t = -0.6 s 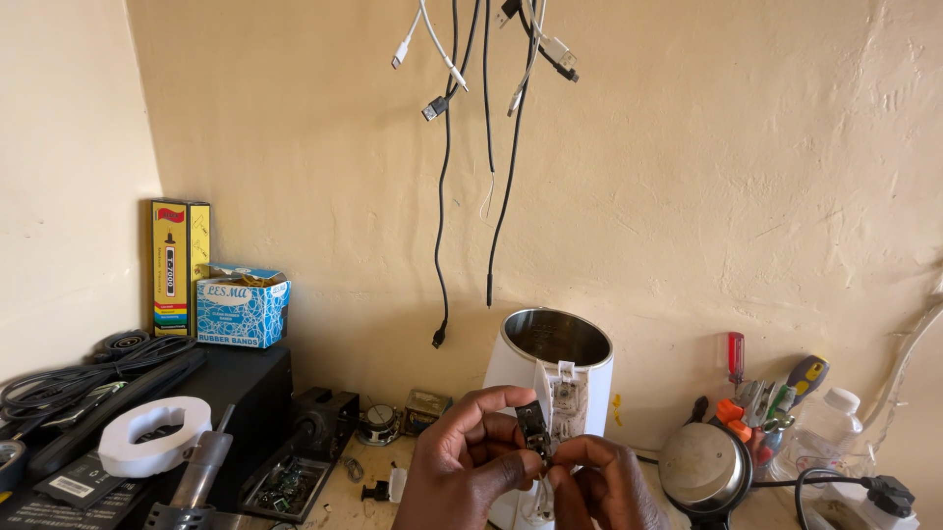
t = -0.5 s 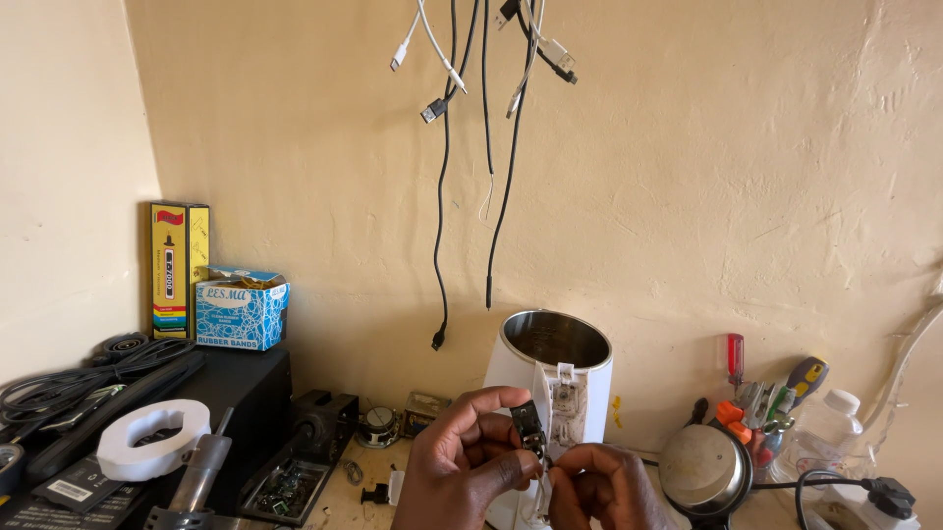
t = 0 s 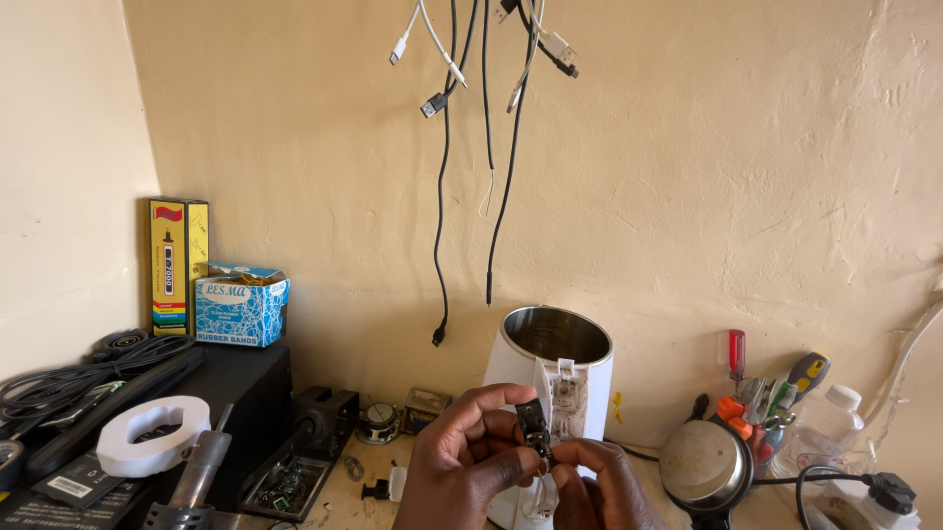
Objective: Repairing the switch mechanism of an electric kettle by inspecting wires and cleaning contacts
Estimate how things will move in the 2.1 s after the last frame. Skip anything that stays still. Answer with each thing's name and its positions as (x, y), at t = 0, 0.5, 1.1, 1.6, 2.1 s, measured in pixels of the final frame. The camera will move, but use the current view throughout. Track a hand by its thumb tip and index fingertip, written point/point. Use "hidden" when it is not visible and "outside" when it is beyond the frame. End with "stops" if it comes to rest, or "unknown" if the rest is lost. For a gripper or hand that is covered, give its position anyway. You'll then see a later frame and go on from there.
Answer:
small black kettle switch with wires: (533, 424) (529, 427) (534, 437) (519, 438) (503, 439)
left hand: (537, 458)/(534, 396) (533, 465)/(527, 398) (534, 465)/(528, 411) (527, 468)/(506, 421) (512, 464)/(502, 409)
right hand: (555, 467)/(547, 456) (563, 467)/(553, 454) (561, 467)/(552, 452) (601, 470)/(586, 439) (547, 511)/(548, 464)

